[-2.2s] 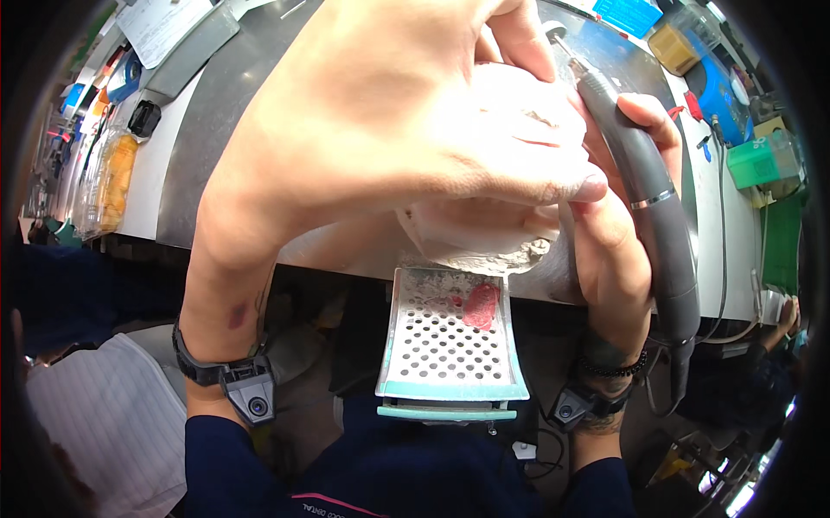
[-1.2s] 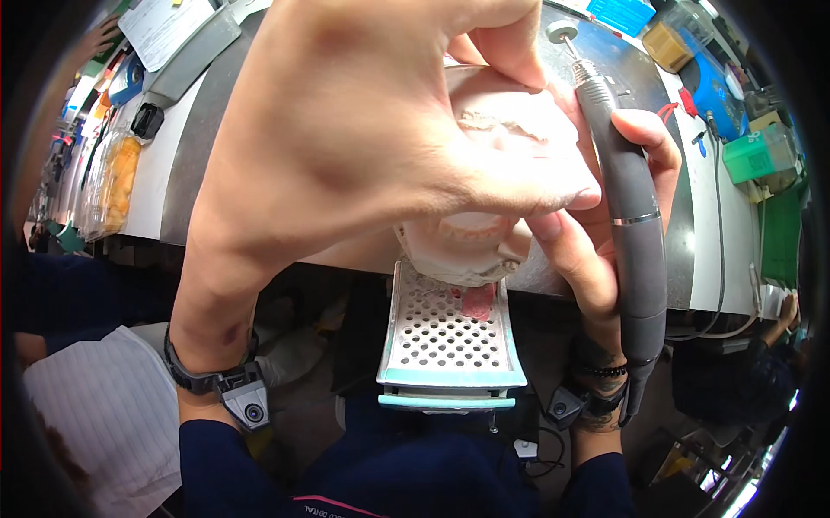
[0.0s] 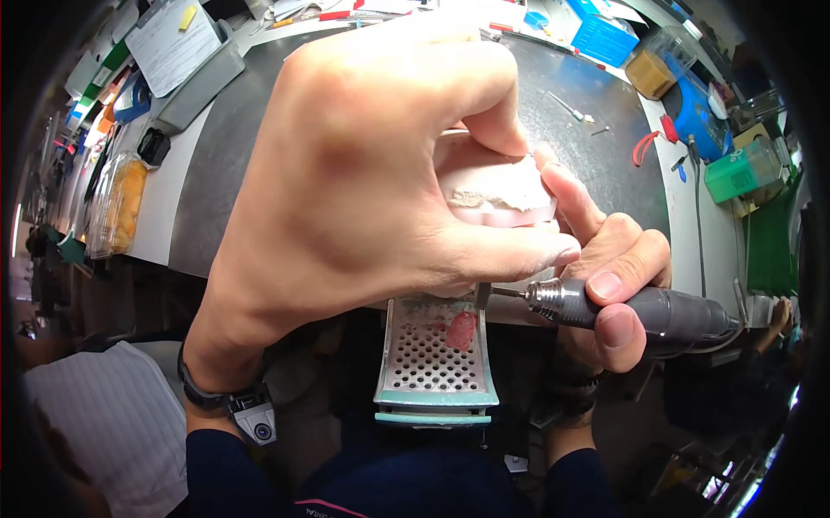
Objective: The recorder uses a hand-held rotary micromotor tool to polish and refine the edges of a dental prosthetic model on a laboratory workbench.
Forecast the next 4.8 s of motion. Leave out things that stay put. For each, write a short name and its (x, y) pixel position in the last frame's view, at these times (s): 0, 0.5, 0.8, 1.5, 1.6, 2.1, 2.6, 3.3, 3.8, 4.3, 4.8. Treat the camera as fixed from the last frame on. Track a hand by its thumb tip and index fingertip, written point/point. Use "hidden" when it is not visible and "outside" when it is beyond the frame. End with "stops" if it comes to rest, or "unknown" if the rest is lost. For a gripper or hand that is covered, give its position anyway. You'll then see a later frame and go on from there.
hinged plaster dental model with teeth: (493, 207) (490, 211) (487, 212) (486, 213) (489, 214) (491, 210) (507, 208) (514, 202) (529, 202) (573, 190) (570, 187)
dark gray rotary micromotor handpiece: (629, 311) (627, 310) (628, 312) (622, 305) (626, 307) (625, 311) (631, 315) (630, 315) (641, 327) (661, 325) (658, 325)
left hand: (561, 260)/(517, 155) (517, 245)/(491, 150) (541, 251)/(487, 150) (527, 251)/(494, 155) (538, 252)/(491, 155) (539, 254)/(501, 155) (545, 237)/(513, 149) (542, 226)/(506, 142) (544, 212)/(518, 141) (583, 198)/(562, 145) (567, 197)/(559, 138)
right hand: (614, 323)/(606, 292) (608, 332)/(600, 297) (608, 336)/(600, 300) (610, 330)/(597, 296) (611, 333)/(598, 299) (598, 334)/(593, 303) (615, 340)/(607, 307) (611, 338)/(602, 306) (622, 346)/(611, 319) (627, 346)/(628, 320) (635, 339)/(634, 310)

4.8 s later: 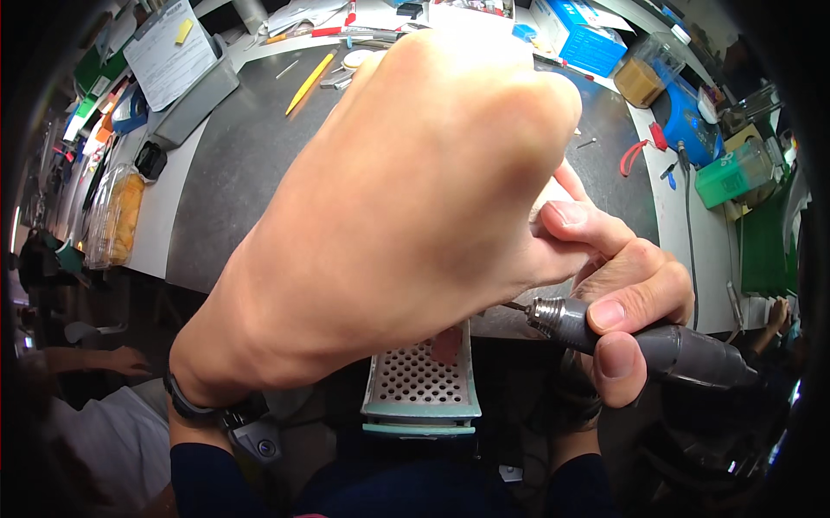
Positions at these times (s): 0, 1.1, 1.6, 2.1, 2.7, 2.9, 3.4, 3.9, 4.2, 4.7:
hinged plaster dental model with teeth: (545, 207) (532, 205) (463, 216) (440, 241) (429, 234) (431, 235) (422, 238) (408, 238) (409, 240) (414, 241)
dark gray rotary micromotor handpiece: (635, 341) (638, 338) (633, 324) (590, 323) (580, 325) (584, 323) (590, 329) (568, 343) (570, 346) (576, 346)
left hand: (544, 215)/(531, 160) (536, 212)/(522, 158) (490, 229)/(449, 150) (460, 267)/(418, 171) (461, 276)/(416, 164) (462, 278)/(416, 164) (438, 298)/(412, 176) (420, 302)/(399, 174) (419, 302)/(396, 179) (426, 309)/(404, 182)
right hand: (611, 355)/(612, 325) (599, 356)/(606, 328) (617, 331)/(603, 314) (588, 328)/(570, 314) (573, 341)/(560, 316) (573, 341)/(562, 317) (578, 341)/(568, 320) (544, 365)/(546, 330) (547, 369)/(548, 334) (553, 369)/(550, 333)

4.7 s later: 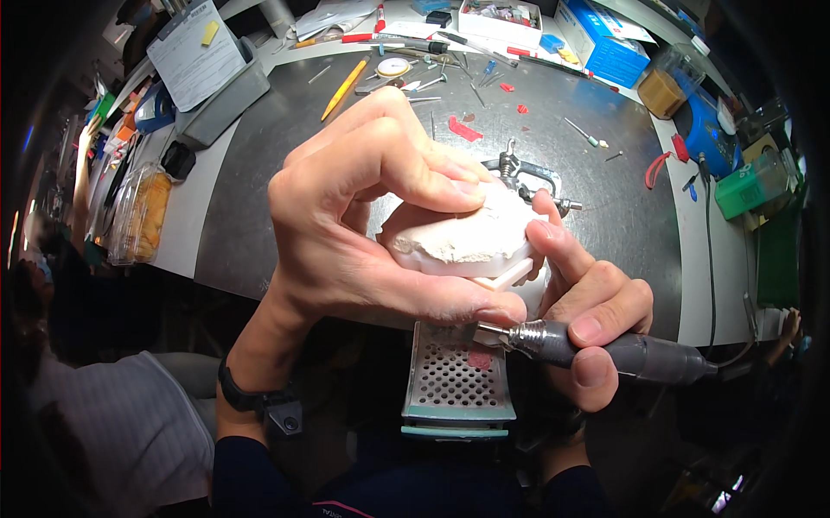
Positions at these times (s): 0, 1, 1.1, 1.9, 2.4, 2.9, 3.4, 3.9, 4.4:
hinged plaster dental model with teeth: (460, 251) (459, 241) (464, 235) (493, 277) (504, 242) (489, 236) (491, 219) (483, 242) (491, 239)
dark gray rotary micromotor handpiece: (607, 352) (626, 236) (627, 227) (650, 272) (640, 275) (630, 261) (619, 234) (655, 282) (651, 295)
left hand: (468, 316)/(454, 195) (527, 198)/(482, 140) (536, 189)/(491, 131) (533, 269)/(564, 167) (515, 239)/(543, 147) (501, 226)/(529, 133) (493, 207)/(501, 138) (502, 232)/(511, 163) (517, 233)/(521, 152)

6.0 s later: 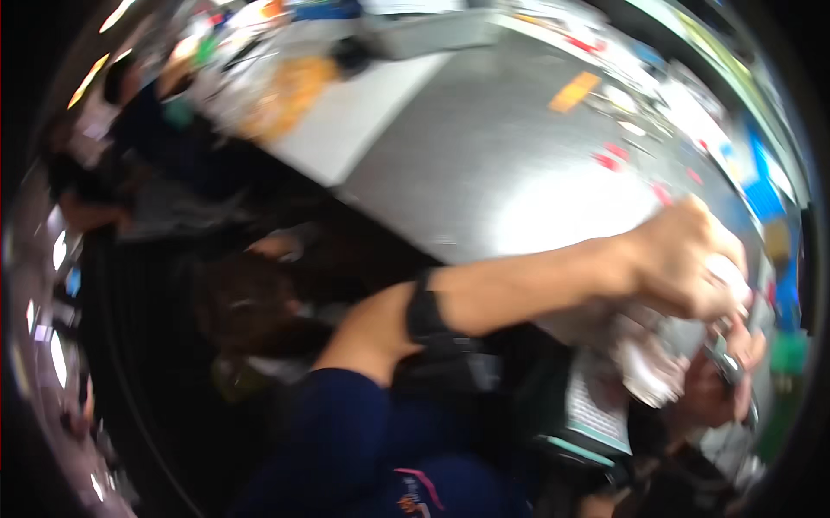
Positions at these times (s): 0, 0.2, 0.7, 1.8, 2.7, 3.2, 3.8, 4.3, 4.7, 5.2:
hinged plaster dental model with teeth: (674, 330) (671, 312) (683, 315) (682, 314) (681, 313) (682, 313) (683, 309) (690, 319) stops
dark gray rotary micromotor handpiece: (726, 363) (726, 379) (735, 378) (734, 377) (734, 378) (734, 378) (730, 383) stops
left hand: (721, 303)/(727, 280) (716, 289)/(720, 273) (720, 283)/(720, 278) (715, 279)/(717, 273) (713, 278)/(717, 272) (712, 279)/(717, 271) (714, 272)/(716, 266) (720, 271)/(714, 266) (718, 279)/(718, 270) (720, 278)/(717, 271)
right hand: (721, 343)/(738, 348) (734, 378)/(733, 349) (731, 374)/(740, 350) (737, 372)/(734, 349) (736, 372)/(734, 350) (733, 370)/(734, 348) (732, 376)/(730, 353) (723, 396)/(726, 369) (716, 375)/(729, 362) (719, 376)/(730, 362)

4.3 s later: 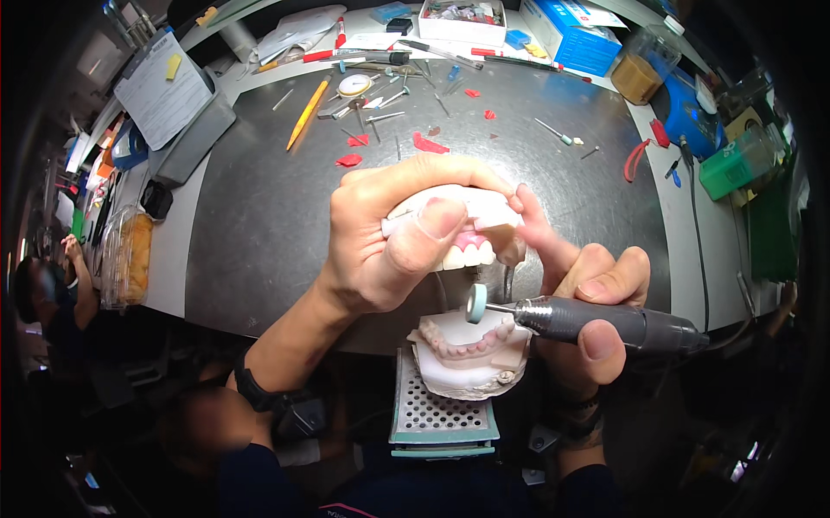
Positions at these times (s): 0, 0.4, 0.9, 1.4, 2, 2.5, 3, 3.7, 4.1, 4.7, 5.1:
hinged plaster dental model with teeth: (467, 278) (470, 285) (469, 285) (472, 286) (470, 289) (468, 287) (457, 292) (458, 289) (458, 290) (463, 276) (460, 274)
dark gray rotary micromotor handpiece: (599, 324) (599, 315) (602, 316) (602, 315) (600, 307) (600, 311) (599, 316) (601, 315) (607, 317) (584, 329) (582, 326)
left hand: (452, 208)/(493, 188) (465, 215)/(499, 189) (466, 212)/(498, 192) (468, 212)/(499, 192) (457, 219)/(499, 198) (453, 213)/(494, 197) (460, 199)/(505, 222) (448, 194)/(500, 222) (449, 193)/(494, 214) (424, 178)/(469, 197) (424, 176)/(472, 197)
right hand: (592, 338)/(595, 290) (570, 313)/(594, 280) (577, 311)/(596, 279) (576, 312)/(596, 280) (571, 304)/(594, 275) (577, 307)/(597, 279) (583, 319)/(585, 282) (583, 322)/(584, 282) (584, 320)/(586, 284) (557, 351)/(574, 289) (558, 344)/(572, 287)

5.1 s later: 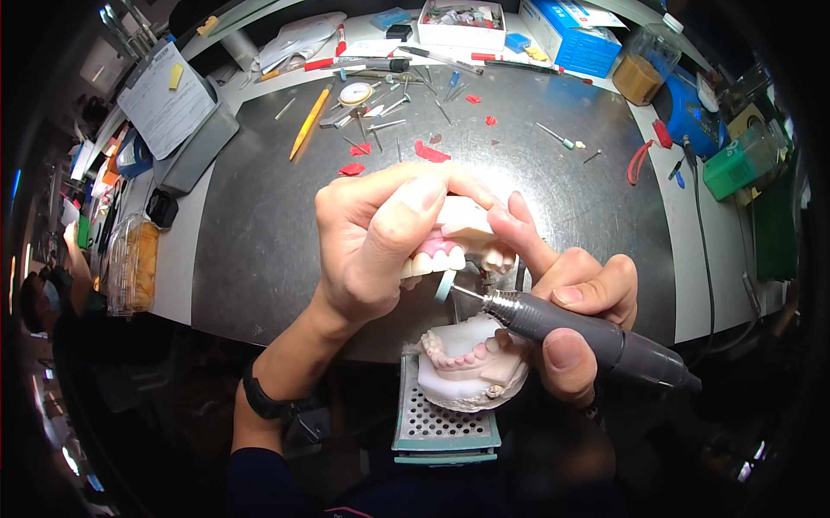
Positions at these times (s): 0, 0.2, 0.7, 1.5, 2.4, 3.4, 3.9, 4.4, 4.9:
hinged plaster dental model with teeth: (462, 285) (465, 286) (456, 308) (457, 311) (457, 316) (465, 311) (467, 309) (466, 301) (467, 300)
dark gray rotary micromotor handpiece: (584, 337) (594, 334) (604, 324) (602, 330) (604, 325) (618, 287) (630, 338) (623, 339) (618, 335)
left hand: (423, 187)/(473, 206) (427, 188)/(477, 206) (431, 214)/(485, 223) (433, 234)/(487, 231) (439, 236)/(493, 234) (508, 313)/(520, 226) (492, 295)/(509, 222) (501, 296)/(518, 204) (495, 276)/(504, 206)
right hand: (558, 356)/(574, 296) (580, 350)/(583, 297) (592, 327)/(584, 289) (586, 344)/(588, 299) (582, 332)/(588, 289) (561, 300)/(593, 204) (630, 360)/(616, 317) (612, 360)/(607, 322) (622, 371)/(611, 300)

